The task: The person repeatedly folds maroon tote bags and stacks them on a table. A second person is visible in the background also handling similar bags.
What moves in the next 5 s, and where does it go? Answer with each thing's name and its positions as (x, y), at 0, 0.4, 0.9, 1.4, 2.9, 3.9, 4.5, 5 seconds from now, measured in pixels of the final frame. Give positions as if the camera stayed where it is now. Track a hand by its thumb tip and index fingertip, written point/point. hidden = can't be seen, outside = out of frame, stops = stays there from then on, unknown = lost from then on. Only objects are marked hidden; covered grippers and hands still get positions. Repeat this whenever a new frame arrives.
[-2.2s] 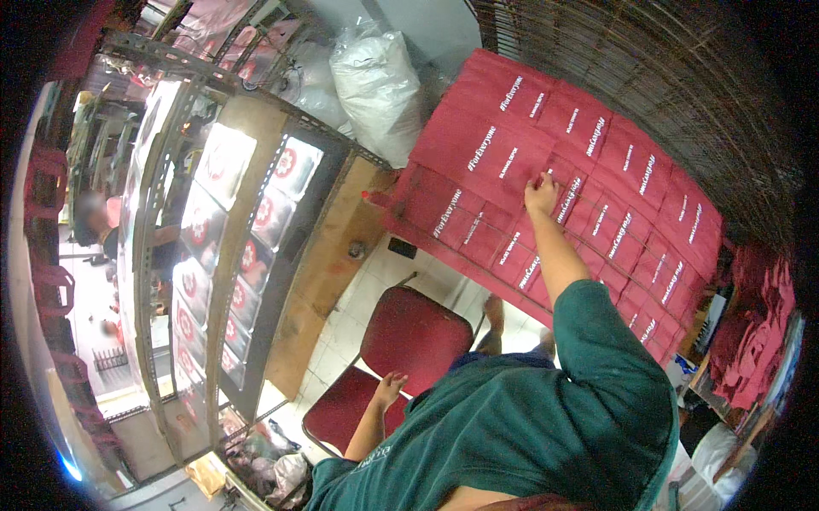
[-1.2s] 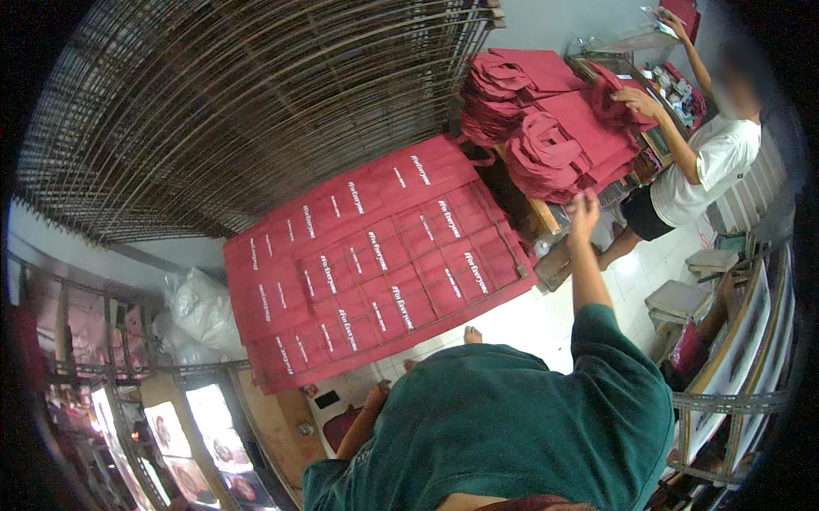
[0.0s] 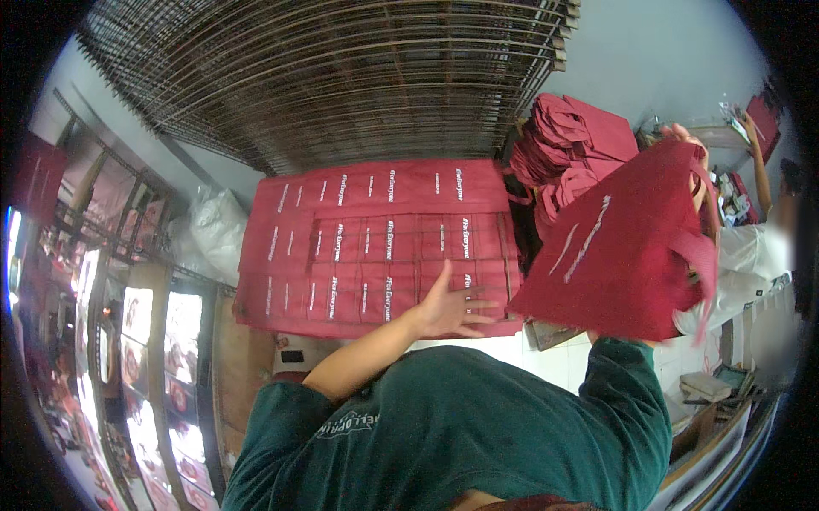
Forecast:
maroon printed tote bag: (614, 249) (584, 256) (411, 296) (338, 230) (338, 244) (326, 243) stops
left hand: (448, 265)/(491, 293) (497, 299)/(508, 264) (347, 304)/(359, 270) (292, 262)/(288, 231) (302, 273)/(299, 263) (315, 359)/(308, 352) (344, 365)/(336, 355) (356, 359)/(347, 351)
right hand: (681, 148)/(681, 125) (602, 213)/(578, 180) (494, 306)/(494, 295) (422, 234)/(423, 222) (419, 240)/(428, 240) (551, 282)/(567, 276) (664, 251)/(644, 244) (628, 199)/(638, 189)

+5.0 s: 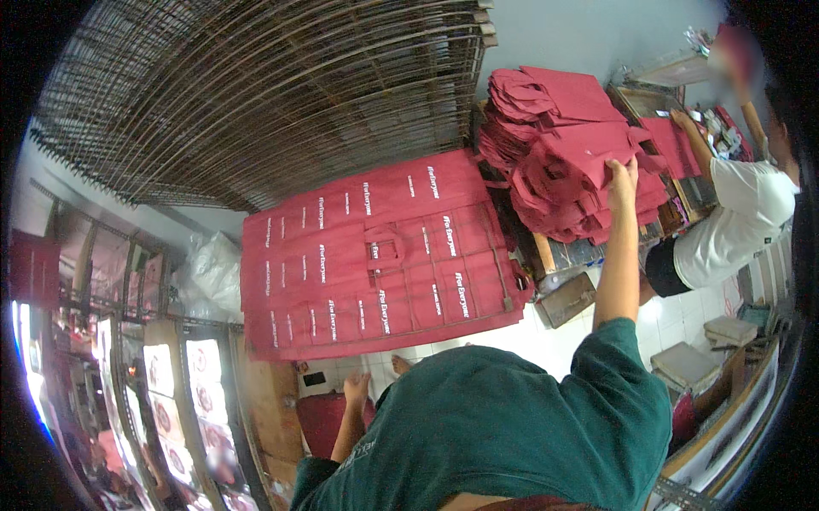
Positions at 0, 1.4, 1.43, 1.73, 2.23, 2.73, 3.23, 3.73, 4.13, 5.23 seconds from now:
maroon printed tote bag: (591, 152) (374, 279) (367, 279) (361, 296) (344, 239) (360, 254) stops
left hand: (365, 376)/(356, 369) (360, 269)/(374, 266) (353, 278)/(367, 274) (332, 305)/(328, 300) (329, 282)/(324, 274) (344, 301)/(336, 290) (344, 301)/(337, 291) (342, 301)/(334, 292) (344, 324)/(338, 307) (374, 385)/(369, 375)
right hand: (604, 161)/(613, 147) (485, 294)/(475, 293) (479, 295)/(475, 288) (461, 270)/(453, 249) (437, 247)/(432, 230) (440, 269)/(437, 253) (438, 268)/(440, 251) (437, 265)/(453, 246) (481, 401)/(475, 390) (618, 179)/(621, 161)

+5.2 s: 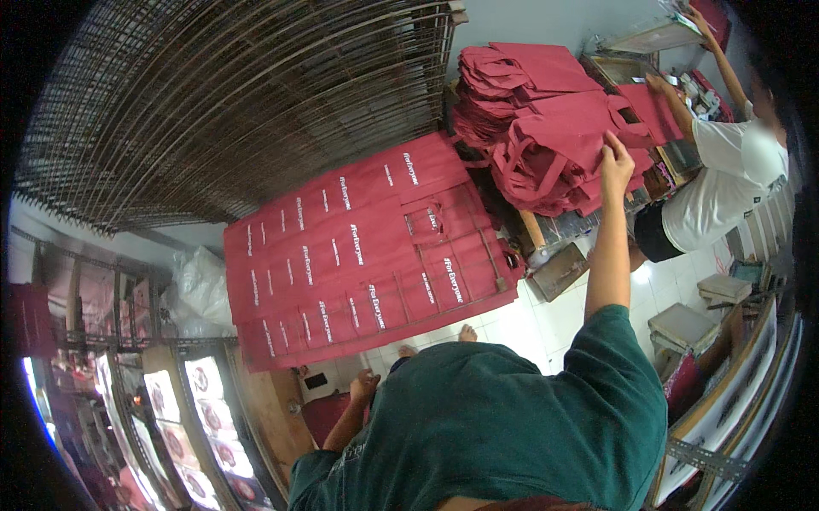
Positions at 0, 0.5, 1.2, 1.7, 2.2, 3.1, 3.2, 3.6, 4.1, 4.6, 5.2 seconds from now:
maroon printed tote bag: (576, 134) (542, 160) (414, 280) (413, 304) (418, 220) (432, 226) (430, 227) (429, 225) (428, 223) stops
left hand: (379, 379)/(373, 369) (394, 319)/(391, 302) (370, 308)/(366, 276) (374, 319)/(374, 288) (382, 278)/(364, 255) (399, 272)/(390, 259) (396, 273)/(388, 259) (395, 272)/(388, 259) (397, 283)/(387, 267) (389, 312)/(377, 293) (368, 354)/(356, 344)
right hand: (607, 149)/(608, 131) (581, 102)/(583, 71) (555, 270)/(525, 241) (506, 282)/(500, 281) (486, 235)/(488, 227) (497, 233)/(510, 224) (494, 232)/(505, 227) (491, 233)/(500, 220) (504, 220)/(510, 217) (502, 220)/(509, 225) (648, 185)/(624, 175)

